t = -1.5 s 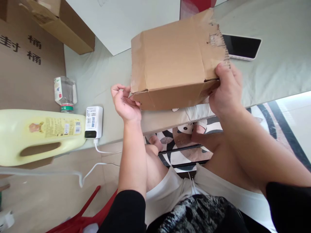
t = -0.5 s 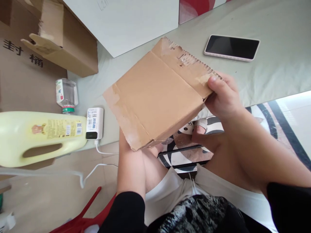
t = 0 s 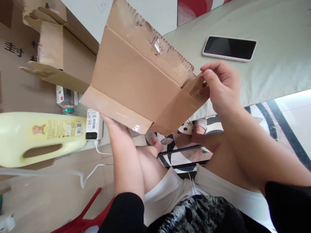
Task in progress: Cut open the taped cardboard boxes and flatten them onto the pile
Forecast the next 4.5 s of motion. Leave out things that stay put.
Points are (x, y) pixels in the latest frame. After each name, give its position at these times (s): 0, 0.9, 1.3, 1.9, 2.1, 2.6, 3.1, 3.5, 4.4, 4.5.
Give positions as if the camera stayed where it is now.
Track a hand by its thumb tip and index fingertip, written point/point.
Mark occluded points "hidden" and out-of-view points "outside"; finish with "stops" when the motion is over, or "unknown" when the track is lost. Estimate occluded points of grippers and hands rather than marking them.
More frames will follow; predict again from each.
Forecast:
brown cardboard box with printed stamp: (143, 81) (154, 73) (188, 26) hidden hidden hidden hidden hidden hidden hidden
brown cardboard box with torn taped flaps: (66, 60) (66, 60) (66, 60) (66, 60) (66, 60) (66, 60) (66, 60) (67, 58) (143, 94) (145, 96)
left hand: (90, 97)/(118, 89) (110, 91)/(114, 88) (104, 93)/(117, 96) (110, 91)/(122, 94) (112, 86)/(124, 91) (98, 96)/(108, 100) (83, 101)/(94, 106) (85, 100)/(94, 105) (79, 95)/(81, 80) (80, 92)/(97, 83)
right hand: (202, 72)/(199, 73) (177, 97)/(186, 105) (216, 66)/(222, 70) unknown

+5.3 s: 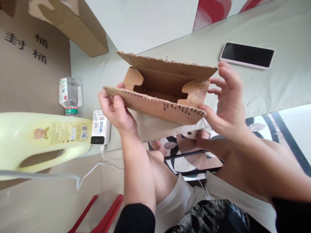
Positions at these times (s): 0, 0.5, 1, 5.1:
brown cardboard box with torn taped flaps: (163, 91) (160, 95) (160, 101) (162, 98)
left hand: (116, 97)/(115, 92) (126, 94)/(121, 80) (123, 101)/(125, 88) (144, 94)/(142, 86)
right hand: (199, 109)/(211, 74) (196, 116)/(187, 95) (196, 116)/(185, 104) (192, 129)/(182, 115)

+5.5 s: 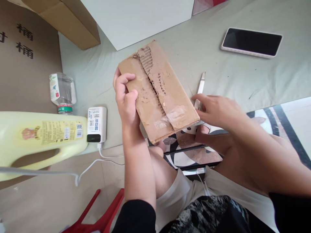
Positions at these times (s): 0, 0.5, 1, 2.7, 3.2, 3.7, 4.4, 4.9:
brown cardboard box with torn taped flaps: (158, 93) (159, 92) (159, 92) (159, 93) (159, 93) (158, 93) (159, 79) (161, 76)
white utility knife: (200, 91) (229, 68) (223, 172) (216, 171) (224, 177) (214, 78) (200, 93) (200, 93)
right hand: (195, 107)/(193, 100) (221, 107)/(224, 91) (208, 176)/(223, 192) (204, 164)/(194, 163) (213, 170)/(201, 173) (203, 99)/(201, 84) (198, 99)/(191, 87) (210, 89)/(215, 73)

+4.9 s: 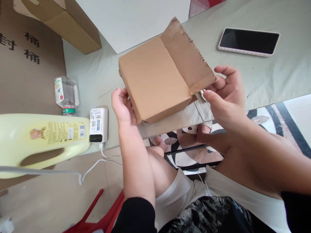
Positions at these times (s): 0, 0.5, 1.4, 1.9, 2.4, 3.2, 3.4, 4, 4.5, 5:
brown cardboard box with torn taped flaps: (158, 78) (166, 80) (180, 71) (175, 96) (158, 73) (155, 66) (156, 69) hidden hidden hidden
left hand: (114, 85)/(131, 88) (105, 94)/(124, 93) (125, 84)/(140, 86) unknown
right hand: (205, 89)/(210, 73) (194, 99)/(186, 97) unknown

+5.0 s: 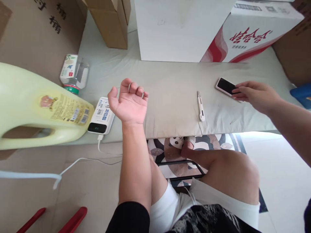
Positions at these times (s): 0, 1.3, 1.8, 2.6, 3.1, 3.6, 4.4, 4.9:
brown cardboard box with handwriting: (111, 23) hidden hidden (202, 105) (194, 108) (199, 122) (202, 122) (193, 109)
left hand: (108, 84)/(127, 88) (99, 90)/(118, 107) (86, 97)/(96, 97) (163, 89)/(177, 91) (185, 93)/(175, 96) (184, 121)/(183, 113) (181, 122)/(180, 114) unknown

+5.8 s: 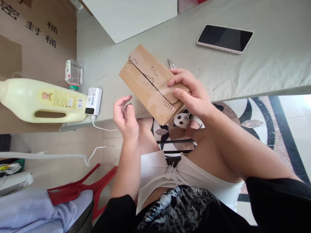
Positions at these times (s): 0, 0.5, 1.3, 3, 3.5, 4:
white utility knife: (171, 64) (171, 64) (181, 77) (181, 128) (182, 127) (208, 127)
left hand: (130, 104)/(129, 99) (148, 108)/(156, 94) (147, 109)/(156, 94) unknown
right hand: (172, 92)/(168, 89) (172, 90)/(168, 89) (184, 86)/(186, 83) (169, 126)/(172, 132) (173, 125)/(179, 133) (193, 128)/(184, 126)

